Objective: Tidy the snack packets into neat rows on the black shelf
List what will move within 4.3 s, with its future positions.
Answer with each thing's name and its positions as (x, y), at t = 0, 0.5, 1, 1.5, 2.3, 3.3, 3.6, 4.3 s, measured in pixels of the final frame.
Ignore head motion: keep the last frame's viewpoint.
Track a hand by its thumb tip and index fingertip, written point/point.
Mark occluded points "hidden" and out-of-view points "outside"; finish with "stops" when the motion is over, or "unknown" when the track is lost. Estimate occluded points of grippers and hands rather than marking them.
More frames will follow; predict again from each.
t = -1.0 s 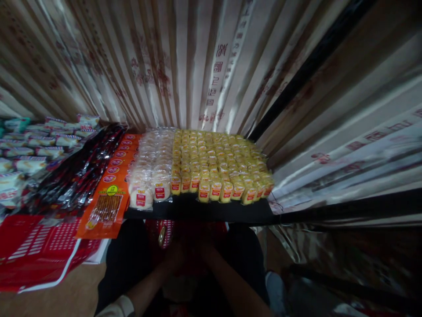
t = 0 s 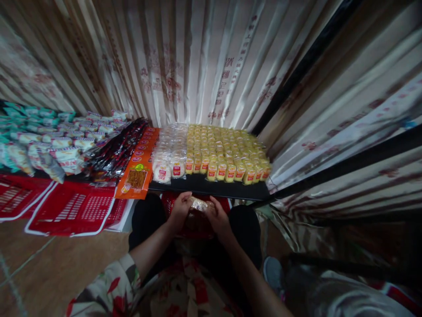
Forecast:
yellow snack packet with red label: (199, 205) (200, 200) (200, 198) (203, 198) (202, 172) stops
left hand: (195, 198)/(192, 193) (196, 200)/(195, 192) (195, 194)/(194, 188) (200, 201)/(202, 193) (203, 174)/(200, 169) (203, 172)/(202, 172) (204, 171)/(203, 172) (202, 177)/(202, 175)
right hand: (204, 207)/(209, 197) (210, 198)/(205, 199) (203, 206)/(204, 196) (210, 196)/(215, 186) (215, 182)/(212, 173) (215, 181)/(212, 173) (214, 182)/(212, 172) (215, 185)/(212, 173)

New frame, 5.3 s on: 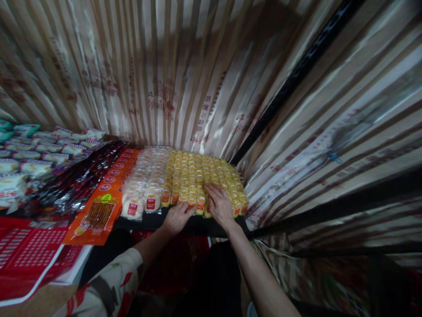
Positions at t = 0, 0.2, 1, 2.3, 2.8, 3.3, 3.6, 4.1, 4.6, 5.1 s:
right hand: (211, 197)/(203, 187) (202, 190)/(197, 182) (196, 225)/(197, 212) (194, 195)/(198, 185) (191, 183)/(200, 175) (198, 173)/(205, 166) (198, 171)/(205, 164) unknown

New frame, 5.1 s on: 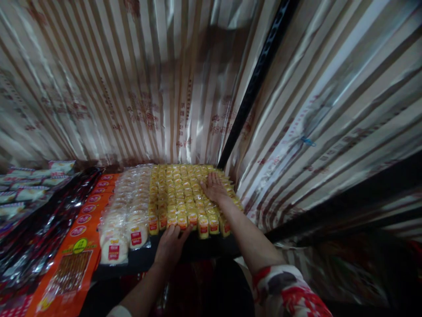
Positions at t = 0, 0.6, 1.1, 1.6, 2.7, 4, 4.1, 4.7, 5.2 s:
yellow snack packet with red label: hidden hidden hidden hidden hidden hidden hidden (157, 280) (153, 266)
left hand: (179, 236)/(191, 224) (181, 235)/(191, 224) (182, 235)/(184, 225) (179, 245)/(181, 237) unknown
right hand: (202, 181)/(210, 174) (202, 180)/(207, 172) (173, 234)/(166, 224) (171, 235)/(165, 226) unknown

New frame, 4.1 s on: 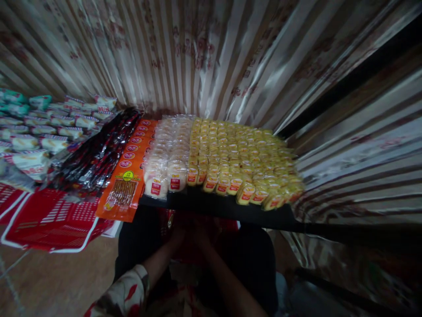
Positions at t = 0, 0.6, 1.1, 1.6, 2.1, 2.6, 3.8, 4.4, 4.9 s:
yellow snack packet with red label: hidden (195, 219) (197, 207) (198, 210) (195, 208) (194, 198) (197, 180) (200, 180) (201, 179)
right hand: (189, 226)/(185, 222) (193, 230)/(194, 209) (198, 221)/(203, 208) (201, 217)/(208, 200) (199, 228)/(199, 215) (200, 216)/(205, 200) (217, 201)/(209, 185) stops

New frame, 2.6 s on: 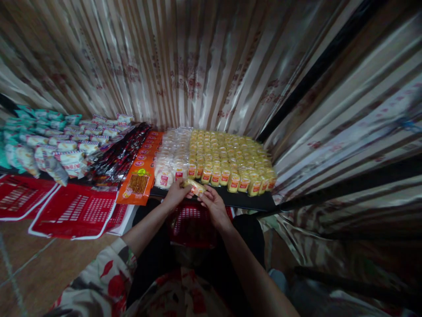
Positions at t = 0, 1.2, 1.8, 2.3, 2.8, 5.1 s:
yellow snack packet with red label: (195, 188) (198, 174) stops
left hand: (193, 186)/(192, 184) (197, 176)/(194, 171) (197, 177)/(196, 172) (199, 176)/(198, 177) (199, 176)/(198, 176) unknown
right hand: (200, 194)/(204, 187) (214, 190)/(206, 177) stops

